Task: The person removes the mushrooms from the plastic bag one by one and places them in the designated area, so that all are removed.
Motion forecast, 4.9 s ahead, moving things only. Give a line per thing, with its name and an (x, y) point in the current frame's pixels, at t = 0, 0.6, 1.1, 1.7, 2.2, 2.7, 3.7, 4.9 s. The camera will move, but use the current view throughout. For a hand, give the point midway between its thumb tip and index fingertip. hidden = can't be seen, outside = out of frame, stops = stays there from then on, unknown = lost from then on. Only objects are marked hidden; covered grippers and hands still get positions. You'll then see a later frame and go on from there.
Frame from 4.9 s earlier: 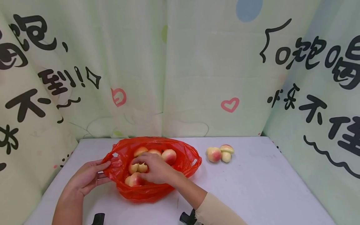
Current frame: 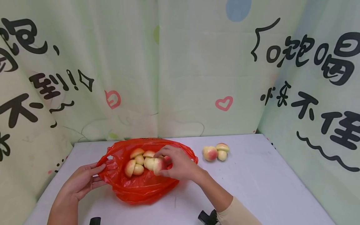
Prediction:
toy mushroom with red cap: (157, 166) (164, 163) (172, 164) (181, 161) (193, 157) (202, 156) (209, 164) (209, 166)
right hand: (161, 164) (169, 162) (177, 161) (188, 158) (199, 155) (209, 156) (213, 162) (214, 165)

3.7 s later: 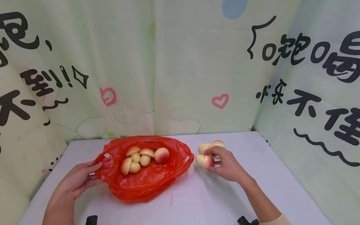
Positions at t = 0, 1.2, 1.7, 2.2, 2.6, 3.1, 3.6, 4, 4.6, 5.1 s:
right hand: (210, 159) (210, 162) (211, 160) (211, 159) (208, 157) (199, 148) (185, 147) (174, 148) (164, 150) (162, 152)

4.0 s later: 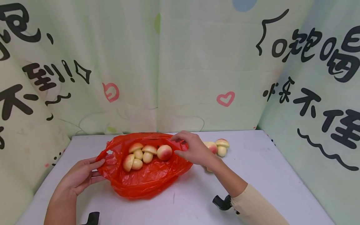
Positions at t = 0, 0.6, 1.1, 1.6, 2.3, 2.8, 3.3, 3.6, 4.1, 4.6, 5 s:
toy mushroom with red cap: (164, 153) (164, 153) (163, 152) (162, 153) (162, 154) (163, 154) (164, 155) (165, 154) (169, 154) (177, 153) (186, 154)
right hand: (177, 146) (167, 148) (165, 149) (164, 151) (165, 153) (165, 153) (167, 154) (167, 154) (171, 153) (179, 153) (188, 154)

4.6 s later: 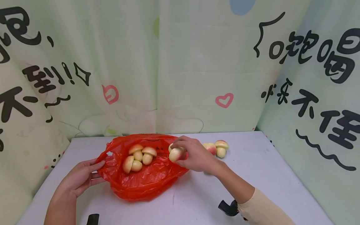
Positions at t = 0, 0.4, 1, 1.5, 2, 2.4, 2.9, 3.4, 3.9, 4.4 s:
toy mushroom with red cap: (177, 154) (185, 155) (201, 155) (216, 155) (224, 158) (225, 161) (227, 165) stops
right hand: (178, 155) (187, 156) (202, 155) (216, 154) (224, 156) (225, 159) (226, 163) (226, 165) (225, 165) (225, 162)

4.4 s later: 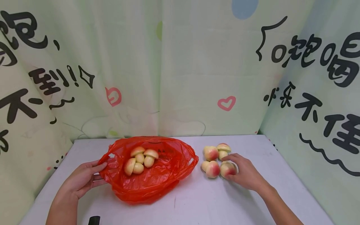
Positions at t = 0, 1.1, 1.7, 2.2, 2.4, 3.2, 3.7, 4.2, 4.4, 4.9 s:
right hand: (227, 166) (211, 155) (191, 152) (175, 152) (170, 152) (157, 153) (155, 155) stops

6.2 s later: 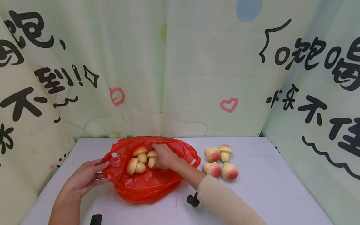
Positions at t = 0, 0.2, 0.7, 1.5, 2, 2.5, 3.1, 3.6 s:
toy mushroom with red cap: (152, 159) (154, 159) (157, 161) (165, 159) (173, 161) (184, 166) (192, 177) (196, 184)
right hand: (156, 157) (156, 157) (159, 160) (168, 158) (177, 160) (188, 164) (195, 176) (199, 183)

